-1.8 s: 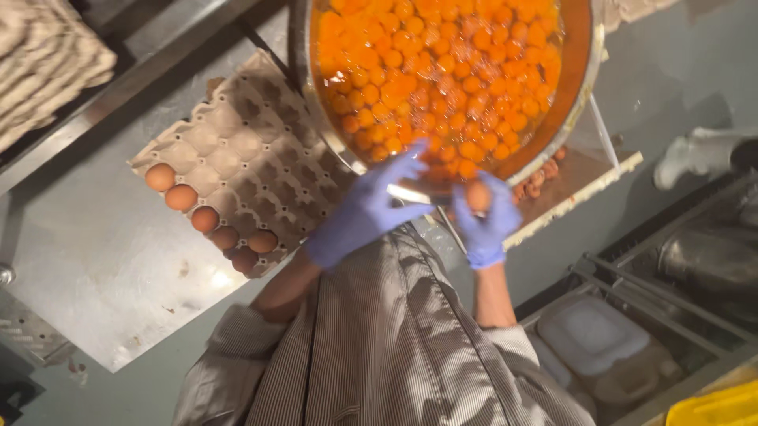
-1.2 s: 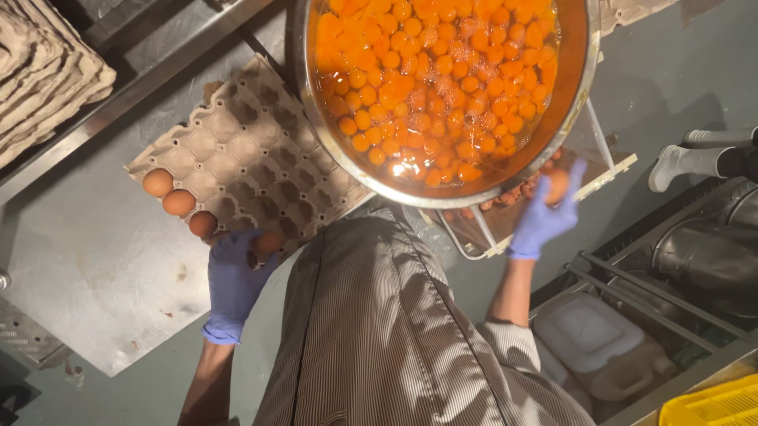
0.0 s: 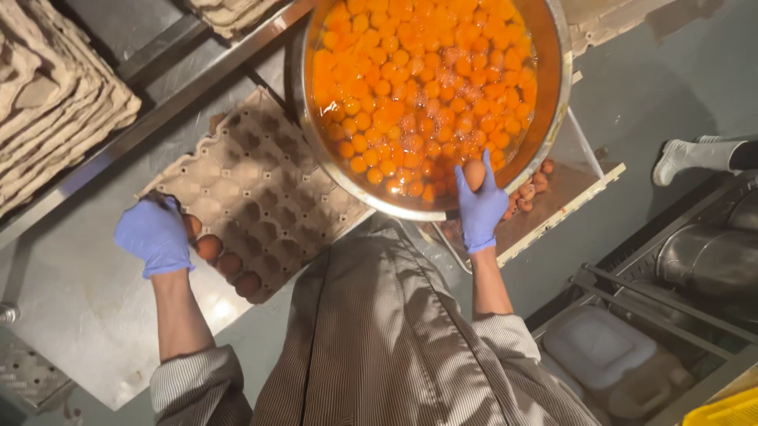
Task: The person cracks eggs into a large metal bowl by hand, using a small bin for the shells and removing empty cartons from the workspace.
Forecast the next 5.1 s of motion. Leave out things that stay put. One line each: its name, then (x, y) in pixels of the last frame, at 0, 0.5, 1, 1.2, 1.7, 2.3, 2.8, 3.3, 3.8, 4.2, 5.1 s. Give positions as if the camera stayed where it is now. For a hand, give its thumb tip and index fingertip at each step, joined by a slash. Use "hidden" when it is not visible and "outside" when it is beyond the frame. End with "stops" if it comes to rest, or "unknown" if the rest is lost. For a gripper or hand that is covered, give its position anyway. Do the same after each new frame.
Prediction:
brown egg: (474, 174) (560, 190) hidden hidden hidden hidden hidden hidden hidden hidden hidden
brown egg: (163, 202) (313, 159) (471, 199) (472, 173) hidden hidden hidden hidden hidden hidden hidden
brown egg: (191, 225) (191, 225) (179, 223) (175, 222) (393, 187) (465, 165) (558, 195) hidden hidden hidden hidden
brown egg: (208, 246) (208, 246) (208, 246) (208, 246) (208, 246) (200, 242) (284, 178) (476, 201) (526, 183) hidden hidden
brown egg: (229, 264) (229, 264) (229, 264) (229, 264) (229, 264) (229, 264) (229, 264) (229, 264) (230, 266) (439, 216) hidden
brown egg: (248, 283) (248, 283) (248, 283) (248, 283) (248, 283) (248, 283) (248, 283) (248, 283) (248, 283) (248, 283) (332, 218)
left hand: (166, 193)/(162, 204) (321, 171)/(293, 118) (240, 184)/(192, 166) (193, 224)/(164, 238) (394, 209)/(383, 174) (215, 236)/(202, 244) (292, 189)/(265, 161) (318, 208)/(295, 187) (235, 271)/(231, 253) (409, 230)/(402, 185) (337, 227)/(322, 195)
right hand: (457, 166)/(489, 149) (540, 178)/(585, 171) (460, 193)/(480, 180) (458, 168)/(488, 146) (405, 217)/(444, 174) (451, 163)/(476, 145) (540, 185)/(564, 171) (460, 194)/(483, 181) (508, 179)/(535, 160) (426, 217)/(449, 191) (423, 208)/(482, 163)

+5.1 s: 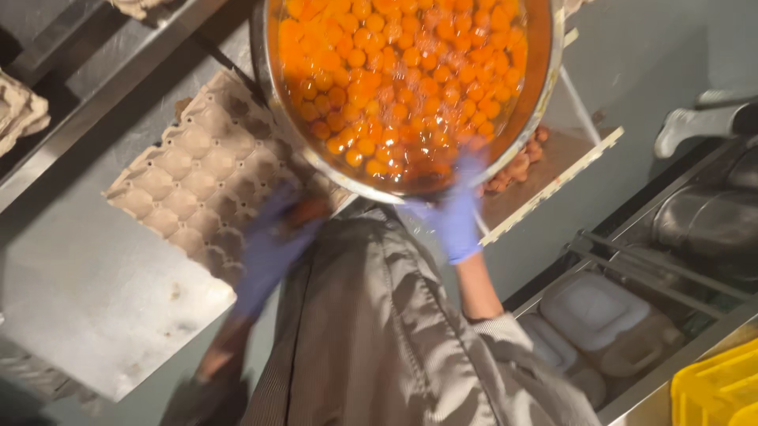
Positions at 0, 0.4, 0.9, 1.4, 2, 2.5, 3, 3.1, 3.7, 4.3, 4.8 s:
brown egg: (308, 212) (467, 166) (465, 148) hidden hidden hidden hidden hidden hidden hidden hidden
cardboard egg tray: (223, 180) (223, 180) (227, 189) (200, 261) outside hidden hidden hidden hidden hidden hidden
cardboard egg tray: hidden hidden hidden (152, 257) (152, 257) (152, 257) (152, 257) (152, 257) (190, 198) (197, 191) (197, 191)
brown egg: hidden hidden hidden hidden (260, 248) (260, 248) (260, 248) (260, 248) (361, 214) (440, 187) (465, 144)
brown egg: hidden hidden hidden hidden (261, 246) (261, 246) (261, 246) (261, 246) (261, 246) (276, 215) (298, 208)
left hand: (315, 220)/(295, 188) (226, 219)/(171, 210) (213, 254)/(194, 251) (110, 320)/(128, 312) (248, 63)/(234, 39) unknown
right hand: (404, 194)/(460, 142) (452, 160)/(477, 144) (450, 142)/(478, 121) (553, 173)/(633, 175) outside unknown

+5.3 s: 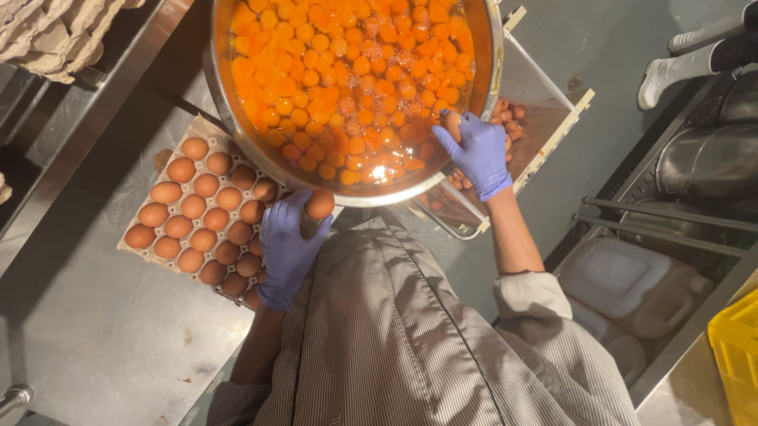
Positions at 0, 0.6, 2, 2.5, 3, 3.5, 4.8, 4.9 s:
brown egg: (319, 205) (406, 193) hidden hidden hidden hidden hidden hidden
brown egg: (280, 215) (280, 215) (297, 185) (416, 158) hidden hidden hidden hidden
brown egg: (264, 189) (264, 189) (264, 189) (264, 189) (285, 196) (405, 155) hidden hidden
brown egg: (243, 178) (243, 178) (243, 178) (243, 178) (243, 178) (237, 176) (411, 157) (415, 144)
left hand: (328, 216)/(308, 191) (414, 211)/(387, 149) (318, 206)/(305, 165) (273, 212)/(257, 197) (301, 202)/(278, 168) (236, 186)/(228, 180) (229, 173)/(211, 159) (219, 173)/(201, 157)
right hand: (436, 129)/(450, 125) (398, 219)/(428, 164) (339, 202)/(343, 164) (401, 151)/(418, 126) (397, 189)/(463, 130) (386, 154)/(411, 126) (393, 157)/(417, 127) (396, 147)/(421, 113)

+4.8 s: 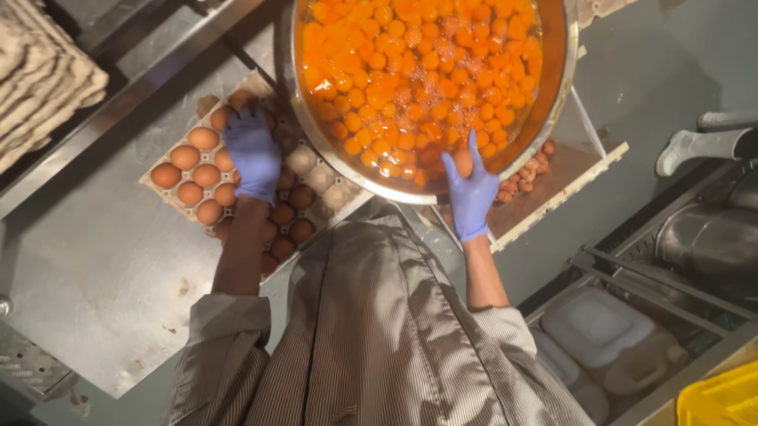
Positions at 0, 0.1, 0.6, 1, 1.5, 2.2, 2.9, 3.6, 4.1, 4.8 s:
brown egg: (463, 162) (474, 150) hidden hidden hidden hidden hidden hidden hidden hidden
brown egg: (267, 120) (264, 118) (437, 188) (482, 141) (549, 175) hidden hidden hidden hidden hidden
brown egg: (242, 101) (242, 101) (242, 101) (247, 98) (374, 159) (471, 131) hidden hidden hidden hidden
brown egg: (301, 196) (301, 196) (301, 196) (301, 196) (301, 196) (302, 193) (447, 192) (558, 168) hidden hidden
brown egg: (284, 179) (284, 179) (284, 179) (284, 179) (284, 179) (284, 179) (284, 179) (290, 167) (469, 176) hidden
brown egg: (263, 158) (263, 158) (263, 158) (263, 158) (263, 158) (263, 158) (263, 158) (264, 158) (265, 158) (422, 203)
left hand: (272, 134)/(258, 116) (263, 133)/(250, 112) (431, 193)/(431, 163) (242, 106)/(238, 85) (402, 175)/(392, 150) (305, 204)/(294, 192) (414, 207)/(409, 175) (305, 179)/(283, 161) (281, 168)/(261, 150) (417, 220)/(411, 183)
right hand: (445, 157)/(477, 134) (454, 149)/(489, 122) (427, 185)/(447, 166) (466, 132)/(490, 118) (441, 200)/(497, 151) (456, 119)/(474, 110) (426, 193)/(446, 170) (525, 162)/(606, 147) (455, 171)/(477, 155) (407, 202)/(424, 176)

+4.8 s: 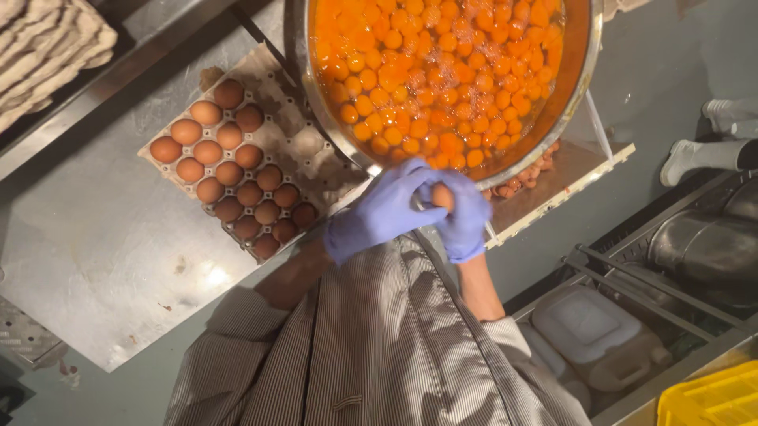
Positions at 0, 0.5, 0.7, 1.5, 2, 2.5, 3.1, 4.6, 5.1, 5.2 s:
brown egg: (442, 196) (487, 137) (555, 162) hidden hidden hidden hidden hidden hidden hidden
brown egg: (249, 117) (255, 119) (263, 114) (471, 146) (482, 121) (581, 167) hidden hidden hidden hidden
brown egg: (229, 93) (229, 93) (229, 93) (236, 92) (238, 93) (264, 107) (497, 169) hidden hidden hidden
brown egg: (206, 112) (206, 112) (206, 112) (206, 112) (206, 112) (206, 112) (222, 106) hidden hidden hidden
brown egg: (230, 136) (230, 136) (230, 136) (230, 136) (230, 136) (230, 136) (230, 136) (262, 130) (480, 149) (483, 157)
left hand: (432, 214)/(428, 176) (261, 130)/(247, 114) (276, 128)/(258, 105) (243, 104)/(227, 78) (247, 103)/(232, 79) (278, 125)/(263, 94) (229, 116)/(219, 94) (256, 147)/(236, 109) (478, 157)/(475, 106) (475, 158)/(472, 115)
right hand: (420, 195)/(440, 170) (464, 138)/(501, 118) (539, 147)/(590, 131) (451, 144)/(482, 126) (478, 115)/(480, 107) (568, 165)/(592, 158) (485, 163)/(504, 154) (541, 163)/(607, 165) (499, 141)/(476, 125) (502, 149)/(479, 143)

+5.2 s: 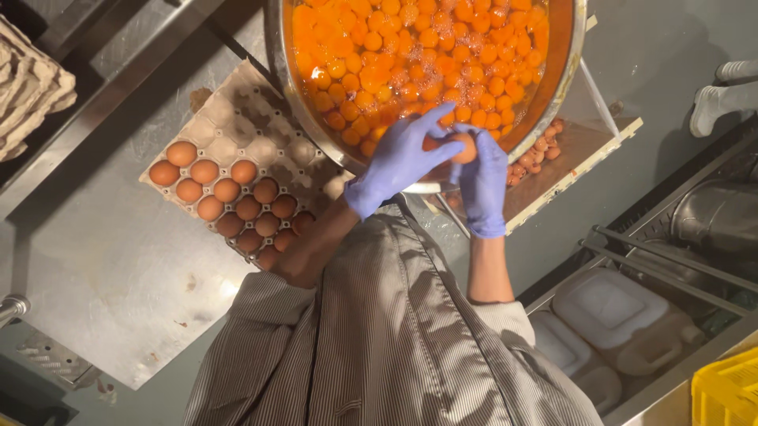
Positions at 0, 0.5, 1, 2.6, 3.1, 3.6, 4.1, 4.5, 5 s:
brown egg: (462, 147) (394, 222) hidden hidden hidden hidden hidden hidden hidden
brown egg: (244, 172) (244, 172) (244, 172) (401, 182) (475, 133) (506, 119) hidden hidden hidden
brown egg: (265, 189) (265, 189) (265, 189) (265, 189) (262, 189) (263, 181) (469, 184) (473, 135) (564, 149)
left hand: (457, 149)/(449, 104) (404, 135)/(410, 123) (213, 176)/(217, 171) (390, 184)/(387, 148) (266, 203)/(258, 176) (264, 189)/(258, 167) (397, 192)/(387, 153) (283, 222)/(280, 198) (292, 206)/(283, 176)
right hand: (485, 136)/(462, 132) (440, 134)/(420, 115) (419, 180)/(430, 170) (402, 197)/(428, 162) (459, 123)/(486, 109) (498, 113)/(535, 88) (439, 184)/(466, 160) (459, 135)/(470, 125) (542, 147)/(598, 136)

